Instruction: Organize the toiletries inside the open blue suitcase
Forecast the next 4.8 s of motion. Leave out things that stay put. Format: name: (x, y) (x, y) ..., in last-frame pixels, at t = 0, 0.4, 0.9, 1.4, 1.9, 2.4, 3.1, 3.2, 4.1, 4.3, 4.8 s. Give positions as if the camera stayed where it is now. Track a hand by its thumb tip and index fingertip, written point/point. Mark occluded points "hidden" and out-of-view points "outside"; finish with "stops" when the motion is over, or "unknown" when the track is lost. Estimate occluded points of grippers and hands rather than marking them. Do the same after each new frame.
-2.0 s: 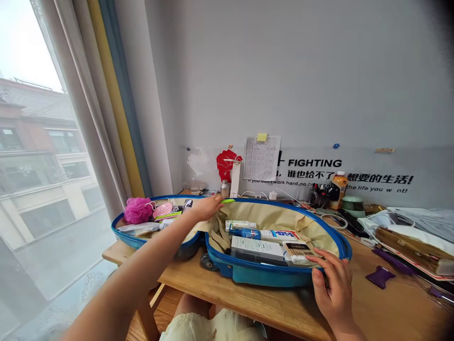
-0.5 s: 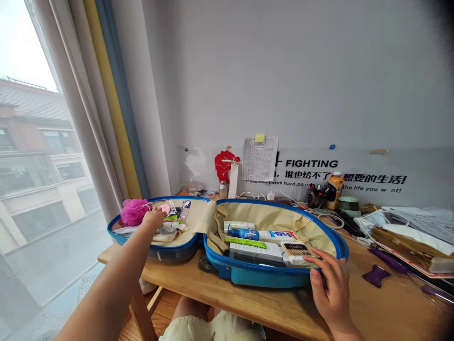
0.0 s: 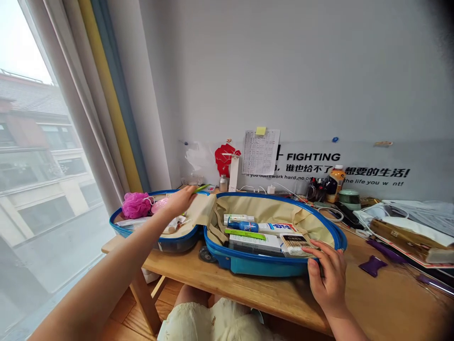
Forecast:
slim green packet: (198, 189) (251, 229) (250, 233) (243, 229) (243, 229) (243, 229) (243, 229) (243, 229) hidden hidden hidden
green and pink packet: hidden (175, 214) (175, 214) (175, 214) (177, 213) (189, 184) (253, 239) (253, 239) (247, 236) stops
left hand: (197, 195)/(197, 193) (245, 228)/(246, 225) (239, 234)/(248, 227) (187, 200)/(187, 198) (173, 215)/(173, 210) (186, 193)/(186, 190) (244, 243)/(247, 232) (244, 242)/(247, 232) (185, 203)/(190, 203) (161, 220)/(167, 216) (156, 227)/(165, 221)

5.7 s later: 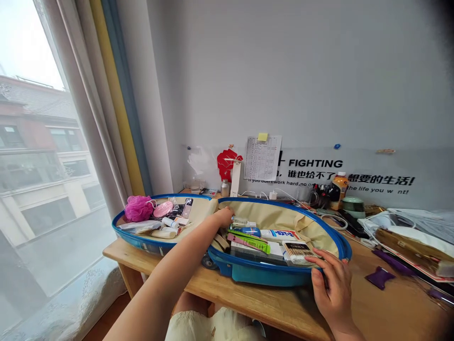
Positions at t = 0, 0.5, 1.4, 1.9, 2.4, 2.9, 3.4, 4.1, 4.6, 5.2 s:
small white bottle: (170, 223) (170, 223) (185, 203) (241, 219) (242, 223) stops
small white box: (182, 221) (182, 221) (182, 221) (182, 221) (182, 221) (184, 216) (206, 217) (237, 217) stops
left hand: (236, 222)/(234, 216) (223, 203)/(228, 200) (185, 206)/(187, 201) (240, 223)/(237, 217) (240, 222)/(240, 218) (187, 216)/(186, 211) unknown

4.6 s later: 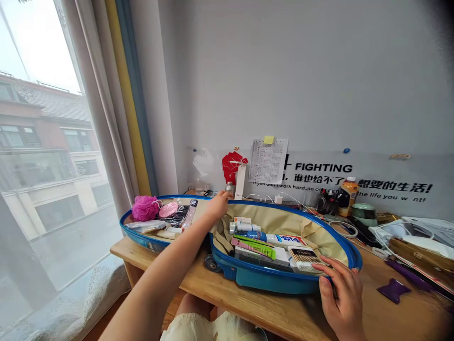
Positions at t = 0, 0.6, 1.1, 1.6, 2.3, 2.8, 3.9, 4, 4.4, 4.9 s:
small white tube: (169, 233) (169, 233) (182, 225) (251, 234) (255, 236) stops
white and blue tube: hidden hidden hidden hidden hidden hidden (173, 233) (173, 233) (173, 233) (179, 225)
left hand: (229, 203)/(231, 199) (183, 229)/(180, 227) (192, 225)/(189, 222) (247, 234)/(250, 235) (206, 209)/(205, 206) (205, 214)/(203, 210) (236, 221)/(236, 219) (214, 213)/(216, 214) (176, 238)/(176, 234) (184, 225)/(183, 220)

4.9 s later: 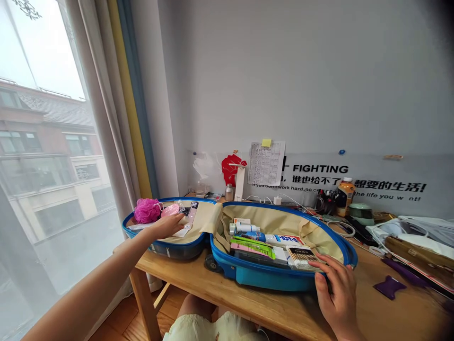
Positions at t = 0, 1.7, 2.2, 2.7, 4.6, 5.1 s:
white and blue tube: (180, 226) (256, 239) (258, 240) (258, 238) (251, 241) (251, 241)
left hand: (186, 226)/(185, 222) (259, 251)/(261, 237) (258, 252)/(261, 236) (259, 249)/(261, 232) unknown

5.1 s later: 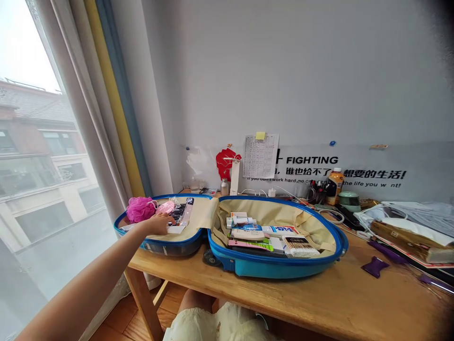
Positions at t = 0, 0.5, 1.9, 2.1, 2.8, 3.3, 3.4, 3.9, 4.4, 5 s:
cream tube: (175, 228) (175, 227) (248, 236) stops
small white toiletry pack: hidden hidden hidden hidden (173, 220) (242, 217) (244, 218) (246, 221) stops
round pink puff: (165, 207) (165, 207) (165, 207) (165, 207) (165, 207) (165, 207) (165, 207) (165, 207) (166, 208) (256, 184)
left hand: (164, 232)/(174, 224) (173, 233)/(172, 225) (216, 207)/(218, 203) (186, 204)/(187, 201) (183, 224)/(178, 220) (243, 216)/(240, 215) (244, 219)/(240, 216) (232, 207)/(229, 203) (192, 212)/(190, 208) (253, 201)/(258, 194)

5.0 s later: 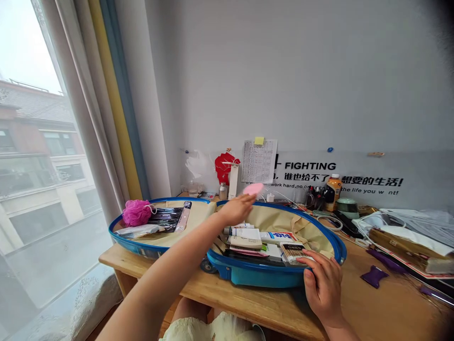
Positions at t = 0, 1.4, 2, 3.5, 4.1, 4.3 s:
round pink puff: (253, 189) (274, 234) stops
magenta bath loofah: (137, 213) (139, 211) (238, 194) (283, 223) stops
clear plastic pouch: (139, 230) (139, 230) (139, 230) (150, 228) (177, 192) (230, 196)
left hand: (250, 207)/(256, 200) (146, 213)/(139, 209) (229, 197)/(229, 192) (153, 237)/(152, 223) (175, 180)/(173, 185) (220, 184)/(221, 189)

